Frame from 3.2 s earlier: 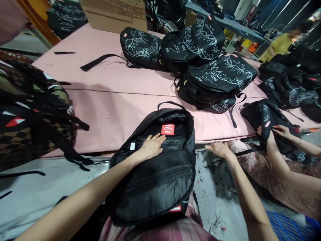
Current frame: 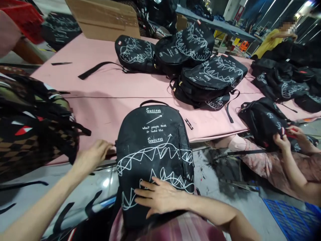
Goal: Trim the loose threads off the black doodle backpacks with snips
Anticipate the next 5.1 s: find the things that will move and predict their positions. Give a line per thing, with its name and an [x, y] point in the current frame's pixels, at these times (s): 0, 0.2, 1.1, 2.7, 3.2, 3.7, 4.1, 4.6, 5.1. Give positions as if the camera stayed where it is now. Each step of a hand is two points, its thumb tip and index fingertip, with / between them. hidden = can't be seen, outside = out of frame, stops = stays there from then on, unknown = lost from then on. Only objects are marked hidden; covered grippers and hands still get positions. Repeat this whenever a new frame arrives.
black doodle backpack: [154, 164] [153, 165] hidden hidden hidden [150, 168] [148, 174] [146, 179] [150, 173]
small black thread snips: [189, 124] [189, 124] [197, 124] hidden hidden hidden hidden hidden hidden
left hand: [111, 148]/[113, 148] [119, 122]/[116, 119] unknown
right hand: [144, 220]/[137, 201] [145, 223]/[139, 210] [197, 120]/[197, 123] unknown

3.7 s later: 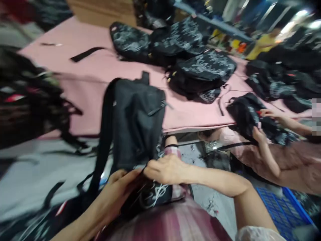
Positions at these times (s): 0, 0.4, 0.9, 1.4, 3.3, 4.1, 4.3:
black doodle backpack: [138, 137] [136, 141] [134, 145] [138, 142] [112, 101] [126, 128] [129, 128]

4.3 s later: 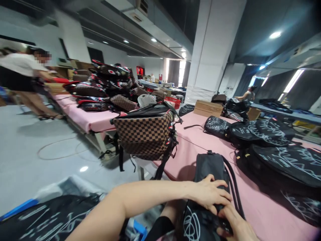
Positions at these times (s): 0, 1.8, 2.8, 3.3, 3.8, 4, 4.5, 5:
black doodle backpack: [211, 194] [215, 196] [226, 222] [226, 234] [231, 224] [256, 226] [234, 169] [234, 169]
small black thread snips: hidden hidden hidden outside outside outside outside [288, 188]
left hand: [219, 213]/[230, 209] [212, 213]/outside unknown

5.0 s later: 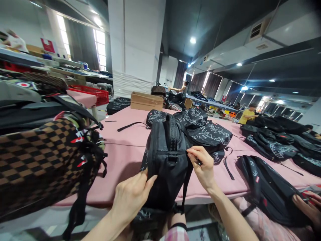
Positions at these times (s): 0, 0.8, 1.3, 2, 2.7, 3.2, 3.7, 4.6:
black doodle backpack: [167, 164] [162, 169] [165, 168] [169, 168] [167, 168] [166, 168] [170, 163] [171, 174]
small black thread snips: [199, 161] [189, 139] [203, 139] [204, 143] [202, 144] [200, 135] [193, 133] [181, 128]
left hand: [154, 176]/[147, 185] [177, 136]/[171, 144] [173, 127]/[169, 125] [183, 144]/[183, 137] [182, 161]/[183, 151] [185, 164]/[180, 142] [187, 179]/[181, 152] [191, 177]/[189, 170]
right hand: [192, 155]/[186, 152] [181, 137]/[181, 141] [197, 136]/[198, 139] [199, 140]/[198, 144] [196, 144]/[196, 145] [187, 134]/[190, 140] [169, 139]/[172, 141] [175, 133]/[180, 138]

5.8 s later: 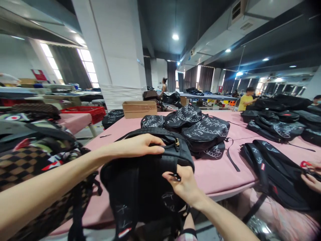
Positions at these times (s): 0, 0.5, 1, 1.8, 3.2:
black doodle backpack: [146, 181] [144, 192] [143, 195] [147, 224] [147, 221]
small black thread snips: [176, 176] [179, 167] [191, 183] [174, 197] [177, 197]
left hand: [163, 153]/[164, 151] [126, 173]/[129, 181] [136, 197]/[148, 180] [135, 202]/[152, 209] [134, 202]/[152, 207]
right hand: [165, 174]/[166, 179] [167, 169]/[181, 174] [176, 183]/[188, 190] [166, 203]/[174, 208] [169, 198]/[177, 207]

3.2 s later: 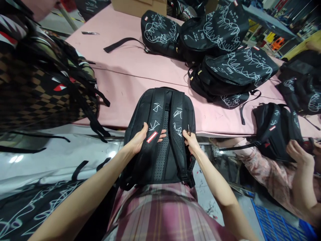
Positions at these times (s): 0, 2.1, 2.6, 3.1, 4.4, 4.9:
black doodle backpack: [160, 139] [159, 128] [164, 118] [163, 127] [161, 134] [164, 135]
small black thread snips: [189, 131] [205, 104] [206, 108] [207, 112] [206, 117] [207, 120]
left hand: [146, 122]/[164, 130] [165, 78]/[166, 76] [195, 83]/[191, 86] [195, 85]/[191, 87] [132, 82]/[135, 83] [131, 82]/[136, 86]
right hand: [182, 130]/[187, 137] [197, 103]/[197, 104] unknown

